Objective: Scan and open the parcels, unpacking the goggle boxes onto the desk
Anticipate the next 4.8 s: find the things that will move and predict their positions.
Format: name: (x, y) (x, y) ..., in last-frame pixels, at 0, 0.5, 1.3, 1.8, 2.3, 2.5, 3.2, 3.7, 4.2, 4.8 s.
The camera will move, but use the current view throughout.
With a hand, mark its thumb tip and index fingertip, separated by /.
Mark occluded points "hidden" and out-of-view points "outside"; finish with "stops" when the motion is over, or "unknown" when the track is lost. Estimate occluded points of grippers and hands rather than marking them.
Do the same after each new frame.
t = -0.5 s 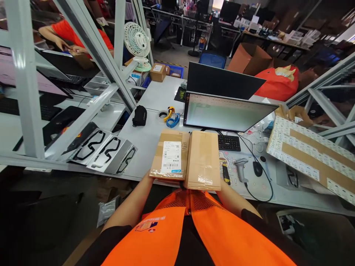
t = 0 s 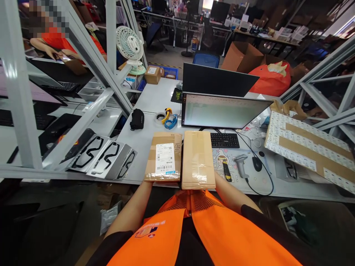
oblong taped cardboard box: (198, 160) (198, 158) (242, 168) (216, 173) (214, 173) (215, 168) (210, 164) stops
grey barcode scanner: (241, 163) (241, 163) (241, 163) (241, 163) (242, 162) (240, 162) (244, 174) (238, 158) hidden hidden
left hand: (157, 155)/(162, 156) (124, 171)/(125, 170) (267, 183)/(248, 163) (226, 171)/(210, 164) (223, 173)/(207, 163) (225, 168)/(211, 157) (220, 163)/(208, 153) stops

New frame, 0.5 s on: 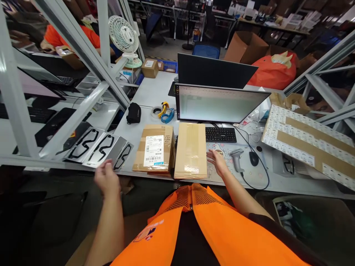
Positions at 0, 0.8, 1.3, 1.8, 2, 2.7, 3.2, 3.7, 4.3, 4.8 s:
oblong taped cardboard box: (191, 151) (234, 161) (210, 166) (209, 167) (210, 161) (205, 158) (205, 157) (204, 158) (204, 158) (209, 159)
grey barcode scanner: (236, 157) (236, 157) (236, 157) (237, 157) (236, 156) (238, 168) (234, 152) hidden hidden (233, 153)
left hand: (116, 162)/(118, 161) (254, 175)/(237, 155) (219, 164)/(204, 157) (217, 166)/(201, 156) (219, 162)/(205, 150) (215, 156)/(203, 147) (214, 156)/(203, 147) (214, 156)/(203, 147) (214, 157)/(203, 147) (221, 164)/(215, 150)
right hand: (210, 149)/(206, 152) (260, 157)/(241, 159) (230, 177)/(218, 162) (235, 159)/(242, 154) (234, 160)/(240, 155) (241, 169)/(238, 174) (234, 159)/(237, 154) (228, 143)/(229, 137) (219, 144)/(220, 141) (227, 156)/(224, 155)

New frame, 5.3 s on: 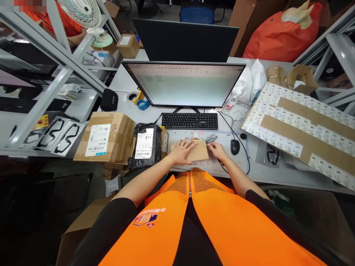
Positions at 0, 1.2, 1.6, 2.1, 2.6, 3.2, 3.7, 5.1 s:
oblong taped cardboard box: (192, 151) (187, 155) (188, 161) (189, 162) (187, 163) (177, 163) (186, 164) (188, 158)
yellow and black utility knife: (210, 147) (217, 164) (212, 159) (209, 163) (215, 163) (197, 160) hidden hidden
left hand: (191, 164)/(197, 144) (194, 151)/(188, 133) (180, 152)/(172, 149) (178, 153)/(174, 151) (176, 159)/(173, 150) (177, 167)/(171, 159) (174, 171)/(169, 162) (189, 170)/(188, 164)
right hand: (209, 145)/(207, 148) (211, 148)/(209, 152) (206, 152)/(206, 157) (206, 159)/(206, 164) (211, 161)/(212, 163) (176, 164)/(177, 161) (222, 166)/(223, 166) (190, 144)/(194, 146)

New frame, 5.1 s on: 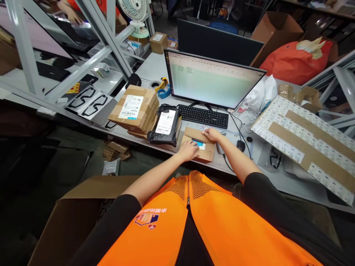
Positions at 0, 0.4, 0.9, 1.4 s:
left hand: (198, 155)/(198, 150) (194, 157)/(192, 154) (185, 161)/(188, 159) (183, 155)/(188, 156)
right hand: (202, 133)/(205, 136) (200, 135)/(203, 138) (201, 133)/(203, 136) (206, 160)/(198, 159)

